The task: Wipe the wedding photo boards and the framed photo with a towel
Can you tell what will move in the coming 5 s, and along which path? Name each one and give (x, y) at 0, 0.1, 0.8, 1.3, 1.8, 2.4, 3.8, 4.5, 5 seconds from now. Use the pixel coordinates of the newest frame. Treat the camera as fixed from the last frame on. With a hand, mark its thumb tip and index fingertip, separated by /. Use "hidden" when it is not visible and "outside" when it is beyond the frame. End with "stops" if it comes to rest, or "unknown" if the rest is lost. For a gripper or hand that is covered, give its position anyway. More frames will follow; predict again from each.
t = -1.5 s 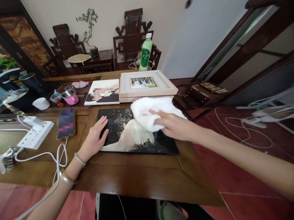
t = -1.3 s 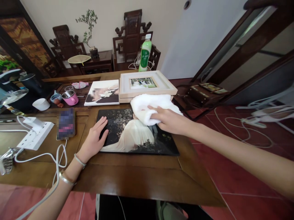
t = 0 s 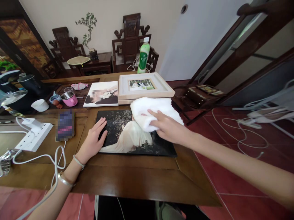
white fluffy towel: (155, 113) (159, 123) (154, 116) (161, 155) (132, 112) (164, 141) outside (240, 81) (162, 122)
large wedding photo board with stand: (134, 133) (134, 133) (134, 133) (134, 133) (134, 133) (134, 133) (179, 62) (130, 135) (130, 134)
left hand: (108, 131)/(109, 121) (108, 131)/(109, 121) (108, 131)/(109, 122) (107, 131)/(108, 122) (105, 130)/(106, 119) (106, 130)/(107, 122) (119, 137)/(121, 131) (95, 123)/(100, 121) (101, 122)/(105, 123)
right hand: (161, 129)/(145, 128) (165, 141)/(151, 142) (162, 131)/(147, 131) (156, 175)/(150, 177) (129, 127)/(117, 121) (169, 161)/(159, 166) (201, 64)/(215, 47) (203, 105)/(219, 101) (159, 136)/(161, 143)

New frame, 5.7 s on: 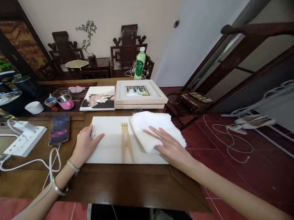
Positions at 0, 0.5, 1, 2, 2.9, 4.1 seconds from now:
white fluffy towel: (157, 130) (154, 126) (155, 135) (152, 128) (145, 115) (134, 121)
left hand: (103, 134)/(96, 127) (105, 138)/(104, 125) stops
right hand: (156, 143)/(156, 152) (155, 139)/(149, 145) (160, 153)/(147, 157) (158, 145)/(144, 147) (152, 127)/(136, 124) (133, 135)/(119, 131)

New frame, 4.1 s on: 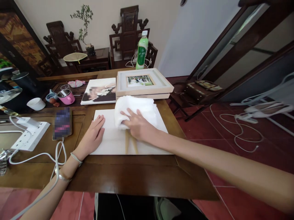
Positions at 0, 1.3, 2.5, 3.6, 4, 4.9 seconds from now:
white fluffy towel: (136, 112) (135, 144) (133, 158) (132, 150) (120, 111) (150, 107)
right hand: (136, 127)/(122, 123) (120, 166)/(123, 165) (125, 187)/(120, 182) (127, 174)/(124, 172) (119, 123)/(107, 123) (155, 114)/(144, 118)

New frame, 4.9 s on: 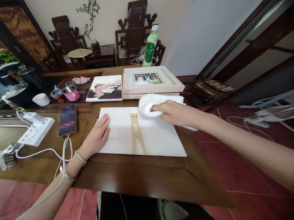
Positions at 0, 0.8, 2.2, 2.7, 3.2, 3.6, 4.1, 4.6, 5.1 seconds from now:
white fluffy towel: (160, 106) (169, 123) (166, 108) (178, 154) (160, 116) (160, 130) (158, 132) (143, 117) (145, 148)
right hand: (165, 113)/(152, 117) (176, 141)/(162, 144) (174, 123)/(158, 124) (178, 176)/(182, 192) (164, 133)/(147, 131) (156, 149)/(145, 148) (159, 153)/(144, 151) (137, 133)/(130, 132) (134, 169)/(134, 169)

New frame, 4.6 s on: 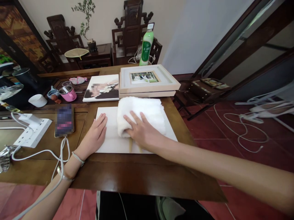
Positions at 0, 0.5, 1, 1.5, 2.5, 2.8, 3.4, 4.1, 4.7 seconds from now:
white fluffy towel: (140, 116) (142, 147) (133, 113) (136, 152) (138, 154) (134, 121) (124, 146) (112, 106) (139, 105)
left hand: (107, 127)/(110, 117) (106, 128)/(110, 118) (106, 127)/(111, 117) (105, 128)/(110, 117) (106, 128)/(110, 117) (106, 128)/(109, 117) (95, 119)/(99, 111) (108, 126)/(113, 124) (109, 129)/(110, 119)
right hand: (134, 132)/(128, 131) (131, 168)/(131, 168) (125, 127)/(120, 126) (123, 173)/(126, 172) (120, 180)/(125, 178) (130, 140)/(123, 137) (116, 172)/(118, 172) (111, 118)/(102, 119) (142, 114)/(132, 117)

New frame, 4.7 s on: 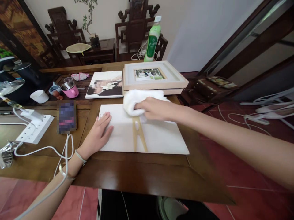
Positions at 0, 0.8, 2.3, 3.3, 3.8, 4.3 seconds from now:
white fluffy towel: (145, 102) (181, 150) (169, 117) (165, 124) (157, 130) (153, 133)
right hand: (148, 112)/(136, 115) (193, 177)/(178, 183) (175, 135)/(163, 138) (166, 143)/(150, 143) (151, 152)/(142, 149) (151, 155)/(137, 152)

